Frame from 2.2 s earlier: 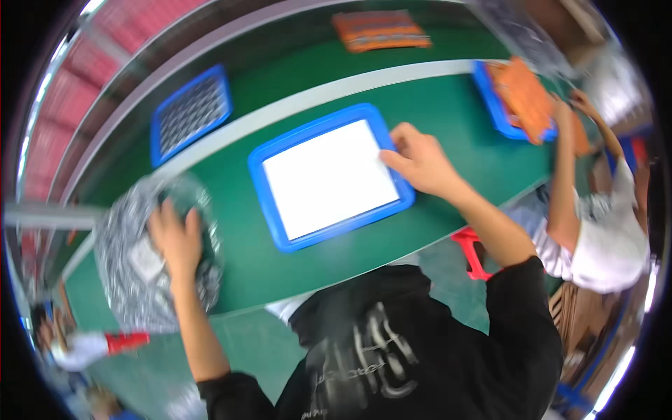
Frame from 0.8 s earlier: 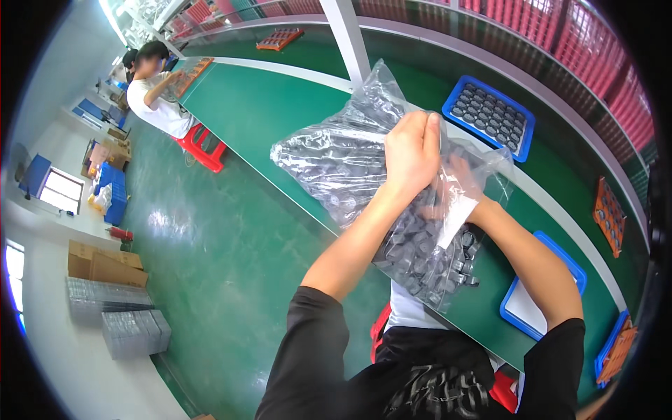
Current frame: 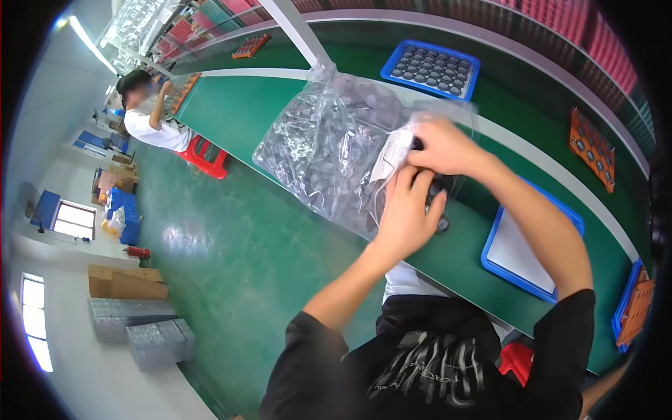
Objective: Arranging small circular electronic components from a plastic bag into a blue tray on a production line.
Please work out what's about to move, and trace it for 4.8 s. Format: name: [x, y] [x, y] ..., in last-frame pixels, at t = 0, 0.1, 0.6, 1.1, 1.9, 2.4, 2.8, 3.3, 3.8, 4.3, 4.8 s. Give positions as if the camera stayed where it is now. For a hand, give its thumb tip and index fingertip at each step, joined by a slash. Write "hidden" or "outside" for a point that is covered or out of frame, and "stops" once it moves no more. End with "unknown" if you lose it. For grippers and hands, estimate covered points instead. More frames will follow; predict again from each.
clear plastic bag of components: [352, 152] [362, 156] [388, 158] stops
round grey component: hidden hidden hidden [443, 156] [520, 206] [522, 215] [523, 221] [524, 229] [521, 236] hidden hidden
round grey component: hidden hidden hidden hidden [543, 223] [548, 244] [545, 233] [539, 233] [540, 231] [543, 240] [539, 232]
left hand: [439, 196]/[434, 175] [435, 175]/[416, 140] [435, 184]/[434, 165] [456, 158]/[455, 152] [518, 202]/[541, 190] [521, 210]/[531, 199] [535, 224]/[541, 209] [518, 220]/[522, 215] [510, 230]/[523, 223] [526, 244]/[529, 221] [524, 235]/[529, 224]
right hand: [409, 155]/[402, 138] [479, 169]/[471, 151] [536, 267]/[541, 239] [539, 276]/[543, 252] [539, 243]/[540, 223] [541, 249]/[547, 235] [544, 247]/[548, 234] [539, 247]/[539, 237] [538, 245]/[541, 237] [543, 257]/[546, 246] [539, 242]/[545, 240]

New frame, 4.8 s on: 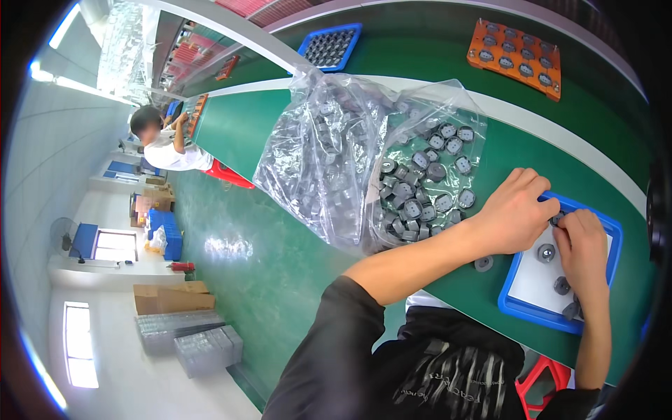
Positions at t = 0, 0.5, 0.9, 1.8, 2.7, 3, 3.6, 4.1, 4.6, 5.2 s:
round grey component: [483, 262] [483, 262] [483, 262] [506, 247] [540, 227] stops
round grey component: [546, 252] [546, 252] [546, 252] [548, 253] [550, 232] [557, 234] stops
round grey component: hidden hidden hidden hidden hidden hidden [496, 251] [490, 255] [531, 261] [533, 244]
round grey component: [562, 285] [562, 285] [562, 285] [562, 285] [562, 285] [562, 285] [545, 271] [542, 269] [553, 264] [546, 284]
left hand: [541, 223]/[546, 210] [538, 225]/[546, 213] [533, 222]/[545, 191] [483, 271]/[499, 256] [527, 234]/[531, 232] [509, 234]/[523, 221] [487, 264]/[502, 247] [476, 258]/[490, 244] [514, 270]/[520, 265] [521, 255]/[527, 249]
right hand: [561, 230]/[567, 228] [556, 236]/[559, 228] [553, 257]/[560, 242] [549, 260]/[555, 252] [553, 242]/[556, 238] [561, 256]/[566, 243] [547, 279]/[552, 267] [548, 276]/[552, 271] [561, 265]/[565, 262] [552, 282]/[557, 273]

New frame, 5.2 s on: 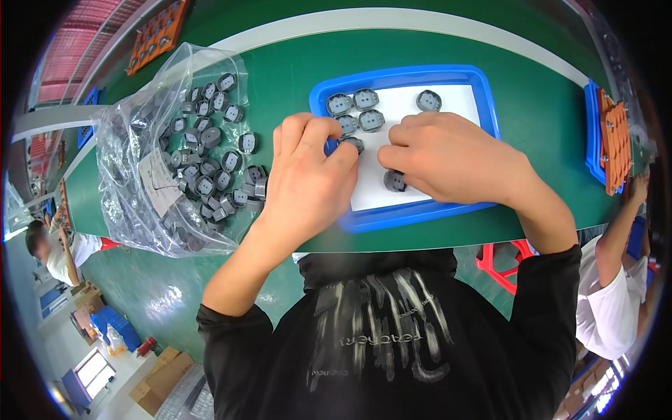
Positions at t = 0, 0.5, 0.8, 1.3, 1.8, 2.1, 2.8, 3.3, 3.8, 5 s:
round grey component: [396, 180] [389, 180] [390, 161] [374, 146] stops
round grey component: hidden hidden hidden hidden hidden hidden [228, 159] [301, 197] [349, 194] [355, 169]
round grey component: [428, 101] [428, 101] [428, 101] [428, 101] [428, 101] [430, 105] [404, 146] [396, 170] [385, 175] [382, 167]
left hand: [346, 165]/[346, 155] [346, 164]/[345, 151] [354, 158]/[355, 134] [349, 160]/[349, 135] [346, 157]/[353, 132] [323, 164]/[325, 126] [238, 174]/[227, 151] [310, 215]/[304, 200] [335, 205]/[337, 200] [292, 190]/[282, 169]
right hand: [408, 172]/[408, 160] [403, 177]/[399, 173] [409, 166]/[409, 156] [393, 154]/[397, 149] [394, 155]/[397, 142] [439, 119]/[438, 104] [423, 146]/[424, 142] [408, 187]/[410, 181] [405, 186]/[401, 181] [422, 163]/[418, 151]

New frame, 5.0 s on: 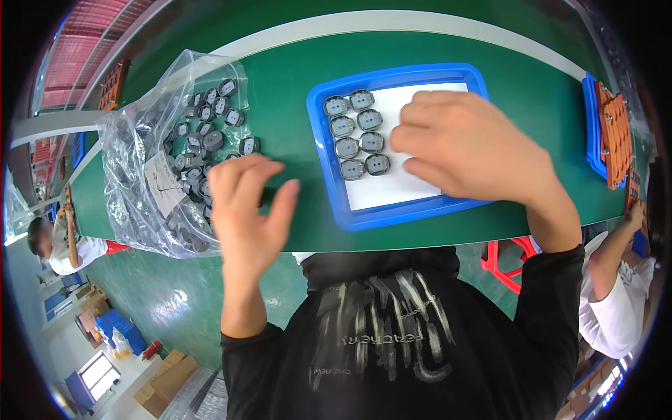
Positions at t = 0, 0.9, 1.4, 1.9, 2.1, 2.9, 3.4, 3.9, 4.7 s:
left hand: [291, 192]/[281, 172] [299, 200]/[292, 185] [313, 206]/[303, 182] [312, 207]/[306, 187] [313, 206]/[307, 185] [374, 185]/[364, 111] [373, 183]/[387, 163] [376, 177]/[373, 174] [362, 181]/[354, 155]
right hand: [419, 163]/[414, 152] [392, 151]/[408, 146] [388, 148]/[407, 142] [385, 138]/[406, 143] [387, 138]/[406, 144] [384, 136]/[405, 144] [393, 112]/[403, 120] [386, 117]/[396, 122] [388, 127]/[406, 128]

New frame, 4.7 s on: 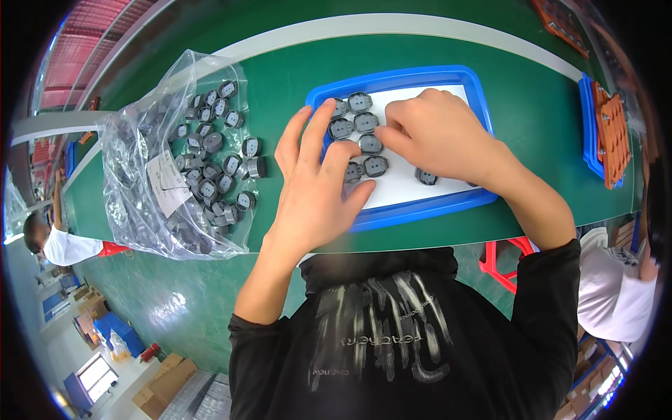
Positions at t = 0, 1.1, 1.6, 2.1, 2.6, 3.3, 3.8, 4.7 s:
round grey component: hidden hidden hidden [298, 201] [358, 202] [359, 191] hidden hidden
round grey component: [426, 176] [426, 176] [426, 176] [415, 177] [411, 184] [404, 188] [387, 186] [381, 187]
left hand: [361, 182]/[354, 156] [360, 183]/[351, 147] [330, 186]/[321, 143] [300, 216]/[295, 187] [354, 216]/[354, 209] [348, 204]/[344, 200] [369, 208]/[366, 194] [377, 205]/[393, 185]
right hand: [386, 128]/[404, 130] [390, 166]/[409, 160] [411, 170]/[417, 153] [427, 181]/[427, 160] [426, 187]/[426, 164] [413, 197]/[425, 176] [406, 200]/[416, 175] [424, 138]/[421, 121]

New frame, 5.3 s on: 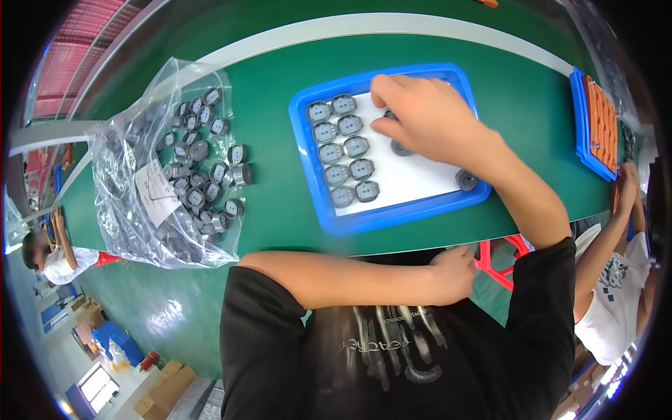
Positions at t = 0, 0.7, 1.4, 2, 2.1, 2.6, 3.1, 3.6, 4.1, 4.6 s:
round grey component: [391, 117] [388, 117] [377, 104] [373, 104] [373, 104] [373, 104] [373, 104] [373, 104] [376, 110] [372, 105]
round grey component: hidden hidden hidden hidden [434, 125] [408, 110] [402, 92] [415, 102] hidden hidden
left hand: [450, 290]/[453, 280] [432, 281]/[427, 276] [433, 280]/[428, 275] [429, 274]/[428, 270] [430, 274]/[428, 271] [428, 276]/[425, 275] [423, 273]/[426, 269] [428, 274]/[426, 271] [426, 276]/[426, 273] [424, 278]/[427, 274]
right hand: [384, 124]/[392, 107] [405, 120]/[377, 104] [391, 115]/[384, 101] [417, 118]/[403, 97] [433, 129]/[417, 106] [417, 117]/[404, 102] [414, 98]/[419, 81] [429, 94]/[430, 88] [394, 119]/[387, 111] [387, 115]/[385, 107]

